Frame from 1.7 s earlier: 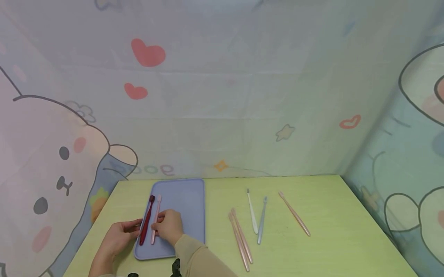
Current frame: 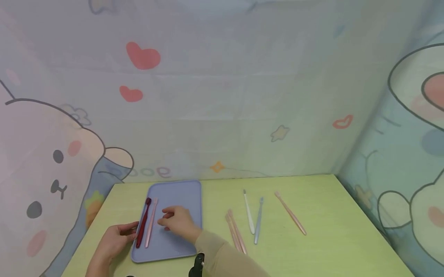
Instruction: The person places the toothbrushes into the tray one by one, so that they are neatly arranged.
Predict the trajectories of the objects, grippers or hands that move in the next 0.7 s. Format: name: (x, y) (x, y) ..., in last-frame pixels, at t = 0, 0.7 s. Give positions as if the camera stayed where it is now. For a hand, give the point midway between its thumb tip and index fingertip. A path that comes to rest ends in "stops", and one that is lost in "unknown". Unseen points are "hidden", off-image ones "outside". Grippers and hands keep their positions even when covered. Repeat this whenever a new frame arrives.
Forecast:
right hand: (163, 211) (190, 200)

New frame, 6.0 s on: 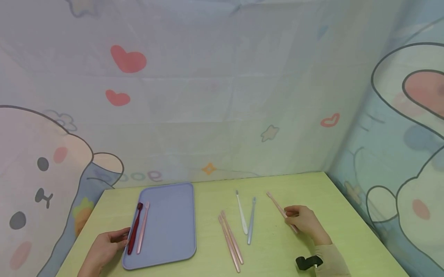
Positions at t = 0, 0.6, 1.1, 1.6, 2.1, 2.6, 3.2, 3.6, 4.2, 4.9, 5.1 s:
pink toothbrush: (282, 213) (282, 213) (282, 213) (283, 213) (279, 207) (276, 206) (261, 208) (244, 210) (231, 214) (224, 216) (221, 216)
right hand: (280, 210) (279, 212) (280, 212) (280, 211) (275, 206) (272, 205) (256, 203) (240, 204) (229, 210) (221, 213) (219, 213)

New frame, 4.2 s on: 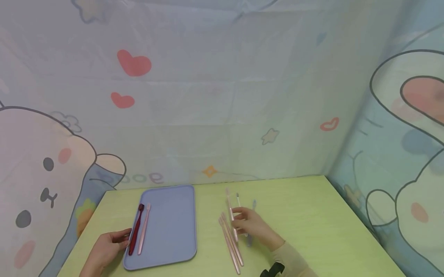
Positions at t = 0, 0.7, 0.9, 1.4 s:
pink toothbrush: (232, 215) (225, 218) (222, 218) (208, 220)
right hand: (229, 212) (222, 214) (220, 214) (206, 216)

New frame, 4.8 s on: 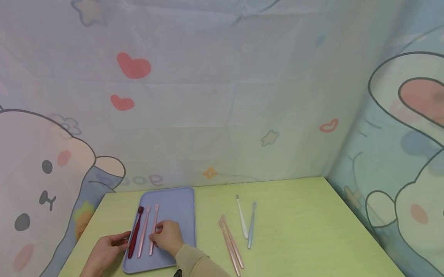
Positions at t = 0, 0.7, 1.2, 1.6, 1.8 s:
right hand: (155, 226) (156, 226) (156, 225) (163, 219) (168, 216)

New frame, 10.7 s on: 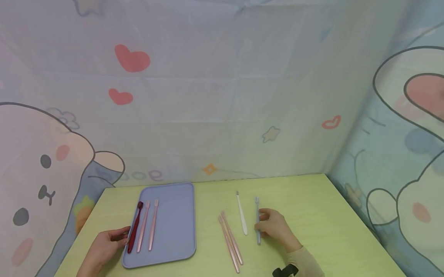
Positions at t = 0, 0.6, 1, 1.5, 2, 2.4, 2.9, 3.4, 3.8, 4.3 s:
light blue toothbrush: (258, 221) (258, 221) (258, 220) (258, 219) (256, 217) (251, 215) (245, 214) (240, 214) (233, 215) (221, 218)
right hand: (254, 214) (254, 214) (254, 213) (254, 212) (252, 210) (248, 208) (242, 207) (237, 208) (230, 208) (218, 210)

